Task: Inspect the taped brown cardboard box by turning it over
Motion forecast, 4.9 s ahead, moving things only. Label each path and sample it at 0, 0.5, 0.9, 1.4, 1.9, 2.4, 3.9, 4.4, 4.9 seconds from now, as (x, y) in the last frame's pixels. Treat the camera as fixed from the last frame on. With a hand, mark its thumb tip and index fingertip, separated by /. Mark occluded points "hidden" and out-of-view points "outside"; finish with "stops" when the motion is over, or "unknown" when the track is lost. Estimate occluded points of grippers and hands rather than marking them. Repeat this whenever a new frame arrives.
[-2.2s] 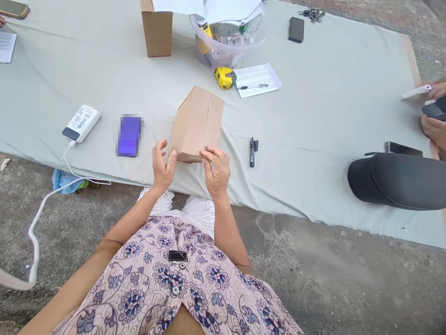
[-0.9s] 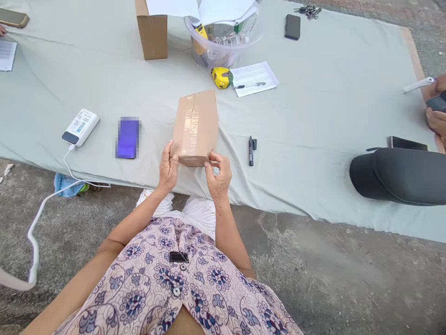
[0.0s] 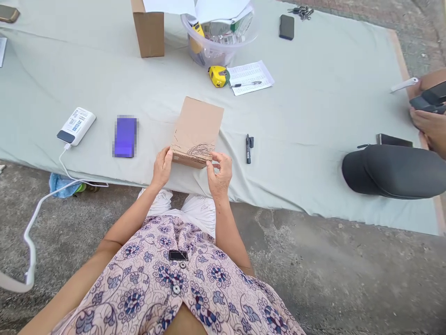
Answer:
taped brown cardboard box: (197, 131) (198, 130) (197, 126) (200, 124) (200, 122) (215, 127) (237, 134) (224, 134) (223, 132)
black marker pen: (248, 150) (248, 150) (248, 150) (248, 150) (248, 150) (248, 150) hidden (240, 148) (237, 152)
left hand: (171, 149)/(174, 147) (171, 148)/(172, 143) (162, 147)/(167, 144) (169, 152)/(168, 147) (175, 147)/(177, 139) (188, 157)/(178, 137) (187, 133)/(188, 119) (186, 136)/(186, 122) (186, 136)/(187, 123)
right hand: (210, 162)/(210, 154) (201, 165)/(209, 155) (207, 163)/(210, 154) (206, 160)/(205, 154) (203, 160)/(199, 154) (214, 166)/(216, 163) (249, 136)/(240, 131) (243, 158)/(236, 152) (234, 162)/(233, 152)

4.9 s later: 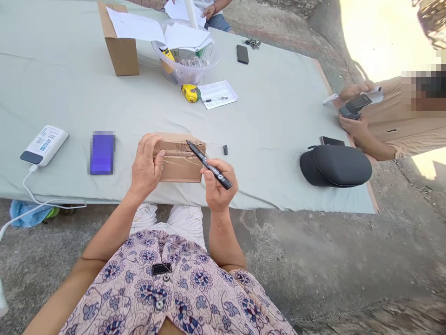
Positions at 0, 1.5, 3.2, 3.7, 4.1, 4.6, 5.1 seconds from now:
taped brown cardboard box: (179, 157) (172, 129) stops
black marker pen: (208, 165) (221, 161) (222, 164) stops
smartphone with purple screen: (102, 154) (102, 154) (119, 158) (169, 160) (175, 162) (112, 156) (108, 159)
left hand: (162, 152)/(162, 139) (160, 152)/(159, 144) (112, 162)/(114, 162) (155, 164)/(160, 159) (161, 167)/(167, 162) (98, 162)/(104, 158) unknown
right hand: (206, 174)/(206, 164) (214, 172)/(216, 165) (222, 180)/(224, 173) (172, 192)/(174, 176) (174, 190)/(175, 182) (189, 186)/(188, 179) (195, 183)/(194, 179)

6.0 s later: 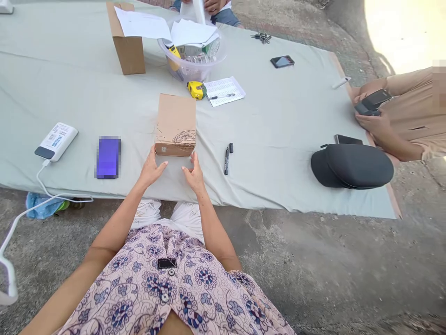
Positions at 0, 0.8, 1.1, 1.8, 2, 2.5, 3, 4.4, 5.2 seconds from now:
taped brown cardboard box: (176, 125) (180, 138) (180, 137) (178, 135) (177, 137) (180, 144) (181, 136) (181, 145) (180, 160)
left hand: (168, 162)/(157, 144) (164, 159)/(155, 140) (174, 154)/(160, 140) (160, 152)/(160, 143) (157, 155)/(159, 145) (176, 176)/(173, 160) (185, 184)/(190, 174) (173, 171)/(156, 149) (172, 162)/(160, 137)
right hand: (182, 166)/(194, 151) (201, 162)/(210, 148) (191, 154)/(201, 150) (206, 154)/(201, 154) (207, 158)/(202, 155) (214, 152)/(214, 146) (191, 145)/(207, 124) (193, 159)/(204, 135) (189, 150)/(186, 153)

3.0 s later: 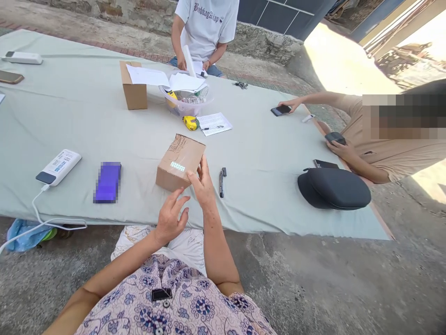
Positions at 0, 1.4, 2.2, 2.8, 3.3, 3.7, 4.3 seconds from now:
taped brown cardboard box: (180, 163) (178, 172) (179, 185) (177, 163) (176, 164) (178, 163) (178, 174)
left hand: (183, 207)/(188, 197) (172, 194)/(158, 174) (172, 186)/(161, 163) (170, 184)/(167, 172) (164, 185)/(164, 175) (164, 187)/(160, 174) (152, 199)/(152, 186)
right hand: (189, 170)/(202, 152) (191, 183)/(200, 161) (188, 175)/(185, 177) (177, 182)/(184, 167) (190, 187)/(189, 172) (185, 192)/(189, 178) (199, 175)/(211, 156)

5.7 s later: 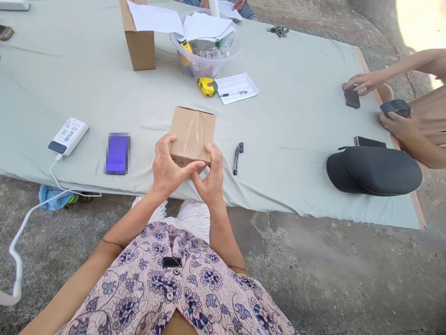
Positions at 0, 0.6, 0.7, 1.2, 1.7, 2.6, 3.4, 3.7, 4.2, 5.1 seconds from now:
taped brown cardboard box: (192, 137) (185, 140) (185, 140) (184, 142) (184, 146) (194, 156) (191, 134) (190, 136) (187, 145) (201, 147)
left hand: (204, 164)/(174, 138) (174, 162)/(165, 142) (171, 164)/(163, 143) (164, 163)/(157, 142) (163, 167)/(159, 146) (197, 127)/(196, 132) (187, 101)/(186, 111) (186, 104)/(186, 114) (175, 115)/(177, 121) (177, 135)/(167, 117)
right hand: (191, 167)/(205, 146) (195, 169)/(194, 155) (194, 170)/(192, 157) (195, 171)/(199, 155) (198, 171)/(211, 146) (206, 127)/(210, 134) (209, 98)/(206, 111) (208, 105)/(202, 111) (208, 157)/(204, 141) (227, 124)/(215, 128)

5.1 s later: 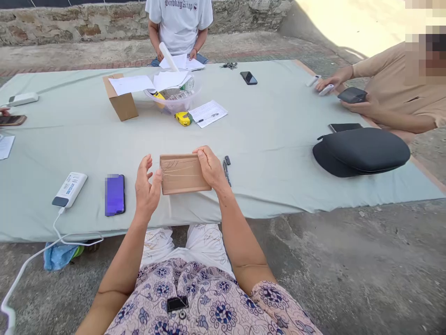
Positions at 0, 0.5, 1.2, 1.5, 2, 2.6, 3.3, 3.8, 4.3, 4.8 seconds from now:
taped brown cardboard box: (185, 173) (186, 173) (179, 162) (178, 162) (182, 168) (187, 173) (192, 186) (190, 181) (185, 181) (189, 178)
left hand: (160, 169)/(150, 156) (163, 159)/(168, 156) (168, 176)/(170, 174) (172, 178)/(161, 167) (173, 192)/(163, 174) (172, 200)/(163, 183) (173, 203)/(164, 190) (173, 206)/(164, 189) (155, 189)/(145, 171) (167, 178)/(166, 162)
right hand: (200, 150)/(193, 155) (201, 151)/(194, 156) (192, 167)/(189, 171) (189, 173)/(189, 166) (196, 188)/(201, 173) (190, 199)/(193, 188) (191, 204)/(192, 194) (189, 205)/(194, 195) (216, 187)/(223, 166) (206, 169)/(206, 152)

